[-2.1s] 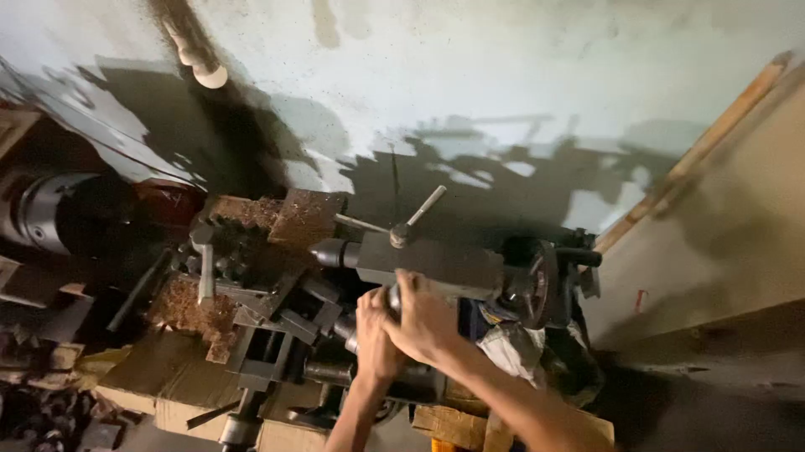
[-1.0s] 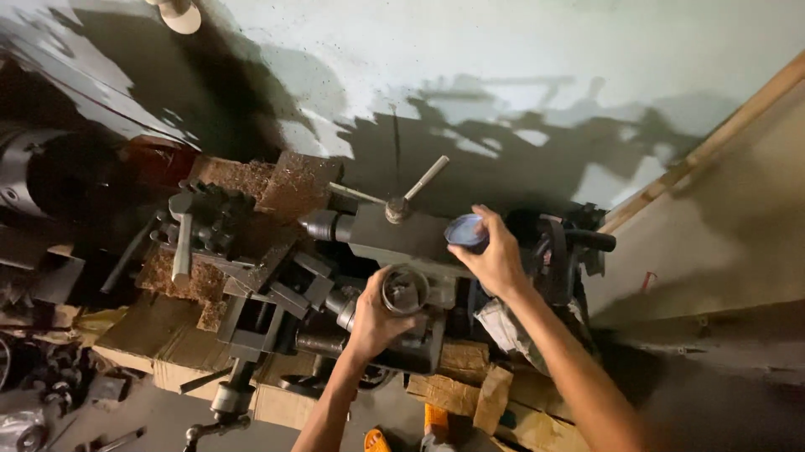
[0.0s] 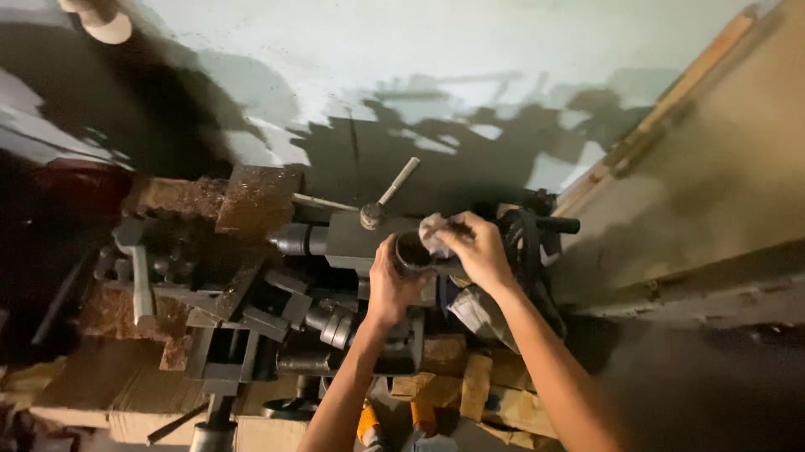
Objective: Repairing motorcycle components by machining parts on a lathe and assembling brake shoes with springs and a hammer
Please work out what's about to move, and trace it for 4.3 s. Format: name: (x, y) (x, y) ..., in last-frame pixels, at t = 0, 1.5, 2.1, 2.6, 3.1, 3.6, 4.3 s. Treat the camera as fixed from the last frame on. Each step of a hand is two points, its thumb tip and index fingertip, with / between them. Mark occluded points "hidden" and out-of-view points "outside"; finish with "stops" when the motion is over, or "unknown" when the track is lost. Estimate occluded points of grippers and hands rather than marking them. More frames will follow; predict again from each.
left hand: (433, 277)/(399, 234) (420, 302)/(405, 246) (416, 284)/(392, 239) (414, 286)/(389, 238) (417, 280)/(389, 235) (429, 278)/(400, 241) (416, 268)/(380, 233)
right hand: (437, 234)/(444, 228) (424, 265)/(405, 251) (408, 250)/(401, 246) (412, 241)/(412, 234) (426, 228)/(419, 218) (413, 245)/(402, 237) (439, 235)/(455, 215)

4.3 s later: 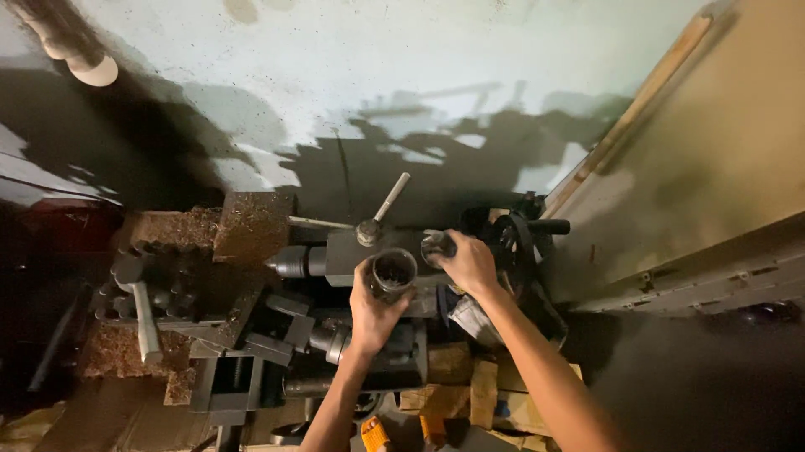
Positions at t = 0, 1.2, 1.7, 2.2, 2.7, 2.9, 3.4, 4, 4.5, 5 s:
clear plastic jar: (392, 274) (387, 268) (395, 260) (401, 265) (379, 267) (389, 273) (392, 283) (395, 267) (393, 270) (401, 292)
blue jar lid: hidden (434, 247) (428, 254) (418, 256) (406, 248) (401, 253) (406, 263) (416, 246) (416, 253) (419, 286)
crumpled grey wad: (436, 246) (388, 269) (396, 261) hidden hidden hidden hidden hidden hidden hidden
left hand: (414, 290)/(375, 258) (409, 287)/(371, 253) (412, 281)/(383, 241) (414, 294)/(395, 242) (396, 268)/(382, 251) (362, 255)/(376, 249) (366, 262)/(388, 259) (427, 284)/(375, 250) (409, 287)/(375, 256) (380, 255)/(405, 281)
right hand: (434, 254)/(448, 232) (432, 271)/(451, 235) (426, 277)/(438, 238) (415, 280)/(415, 232) (396, 264)/(407, 245) (388, 262)/(405, 246) (385, 276)/(419, 262) (421, 248)/(418, 236) (410, 251)/(405, 238) (403, 308)/(409, 249)

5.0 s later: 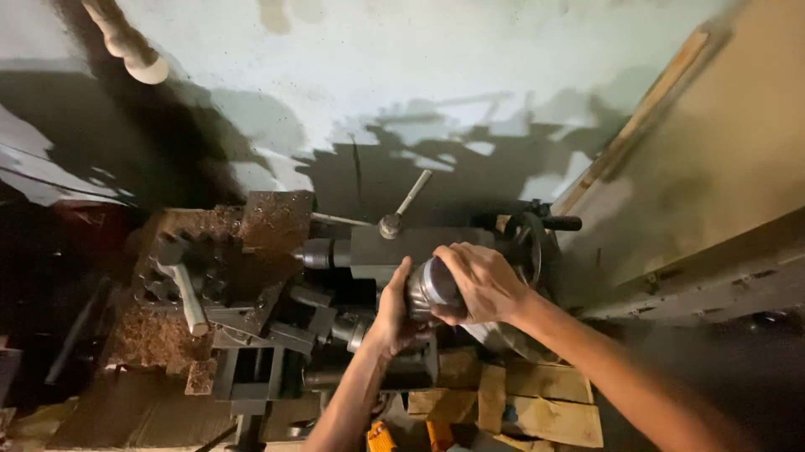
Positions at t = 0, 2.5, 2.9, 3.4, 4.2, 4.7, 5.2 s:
left hand: (402, 257)/(426, 283) outside outside outside outside outside outside

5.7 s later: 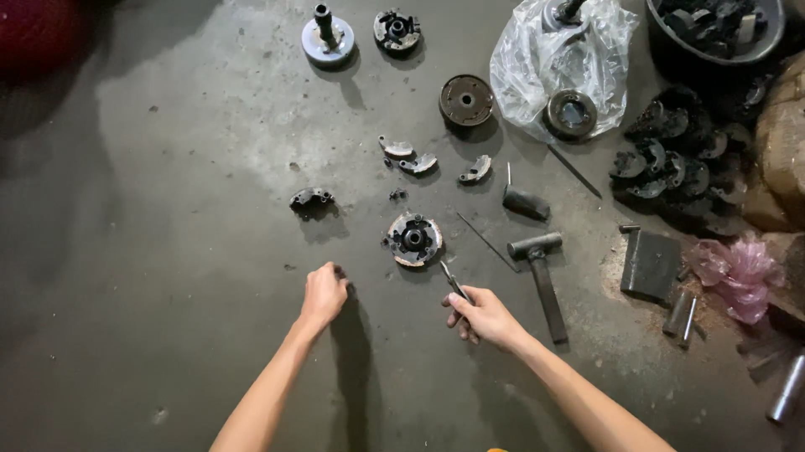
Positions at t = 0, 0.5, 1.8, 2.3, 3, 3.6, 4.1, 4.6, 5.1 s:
metal pliers: (455, 286) (445, 276) (424, 301) (421, 296) (452, 270) (436, 258) (440, 224) (423, 251) (409, 293)
round clutch assembly with shoes: (414, 239) (414, 239) (414, 239) (414, 239) (414, 239) (401, 226) (406, 240) stops
small dark spring: (340, 271) (371, 270) (404, 282) (403, 279) (389, 257) hidden hidden hidden hidden
small dark spring: hidden (379, 241) (379, 241) (379, 241) (379, 241) hidden hidden (357, 239) (391, 274)
left hand: (345, 283)/(343, 277) (376, 278)/(372, 263) (414, 296)/(414, 282) (413, 294)/(414, 280) (390, 264)/(390, 260) (407, 249)/(407, 249) (383, 245)/(384, 238) (366, 244)/(363, 236) (393, 286)/(393, 270)
right hand: (454, 296)/(449, 306) (443, 286)/(436, 295) (419, 305)/(428, 326) (415, 307)/(432, 326) (443, 277)/(437, 289) (431, 265)/(425, 277) (436, 242)/(436, 250) (430, 264)/(420, 278) (413, 298)/(432, 314)

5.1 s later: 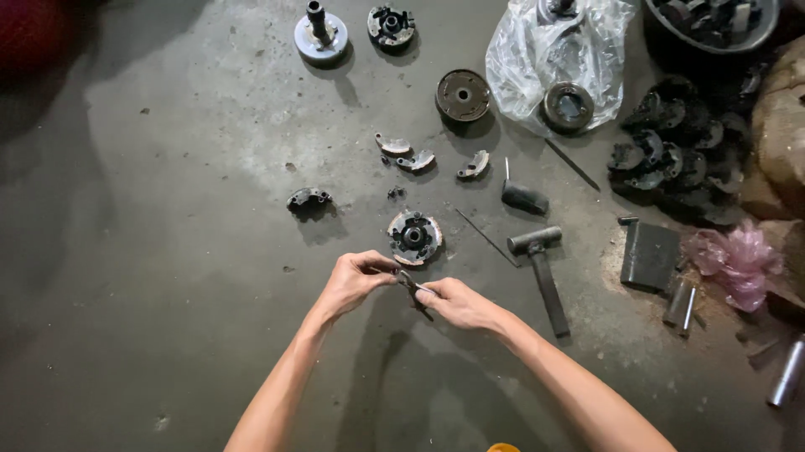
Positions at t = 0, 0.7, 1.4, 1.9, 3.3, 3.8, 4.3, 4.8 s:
metal pliers: (416, 291) (420, 290) (424, 294) (424, 288) (422, 250) (413, 225) (424, 249) (413, 276)
round clutch assembly with shoes: (414, 237) (414, 237) (414, 237) (414, 237) (373, 218) (379, 216) (405, 218) (405, 218)
small dark spring: (339, 252) (339, 252) (339, 252) (339, 252) (339, 252) (339, 252) (357, 249) (391, 255)
left hand: (397, 282)/(397, 267) (406, 292)/(407, 276) (412, 294)/(415, 278) (416, 284)/(414, 270) (384, 238)/(383, 238) (384, 238)/(385, 235) (364, 257)/(356, 252) (400, 271)/(398, 256)
right hand: (418, 295)/(437, 312) (424, 300)/(432, 313) (420, 309)/(433, 319) (419, 301)/(432, 321) (418, 253)/(412, 269) (417, 233)/(417, 246) (425, 258)/(429, 272) (415, 282)/(428, 297)

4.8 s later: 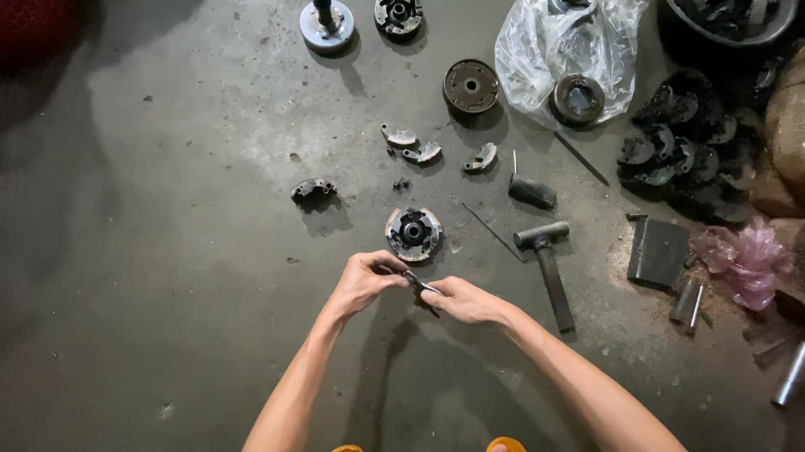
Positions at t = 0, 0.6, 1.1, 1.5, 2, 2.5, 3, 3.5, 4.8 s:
metal pliers: (423, 289) (427, 286) (426, 286) (439, 221) (432, 260) (440, 256) (422, 254) (461, 270) hidden
round clutch assembly with shoes: (413, 234) (413, 234) (413, 234) (413, 234) (397, 237) (395, 233) (397, 232) (399, 237) (396, 273)
thin metal hook rod: (493, 232) (493, 232) (493, 232) (493, 232) (493, 232) (493, 232) (493, 232) (472, 209) (428, 255)
small dark spring: (399, 271) (402, 271) (412, 268) (384, 283) hidden hidden hidden hidden hidden
left hand: (410, 285)/(406, 269) (419, 291)/(416, 272) (413, 277)/(408, 265) (383, 285)/(381, 282) (388, 242)/(386, 238) (407, 253)/(404, 252) (406, 253)/(404, 252) (412, 278)/(379, 229) (410, 291)/(395, 264)
right hand: (426, 296)/(440, 310) (420, 301)/(435, 314) (421, 299)/(432, 319) (435, 233)/(440, 239) (430, 265)/(425, 281) (438, 263)/(431, 278) (426, 261)/(425, 268) (474, 237)/(481, 225) (440, 271)/(449, 270)

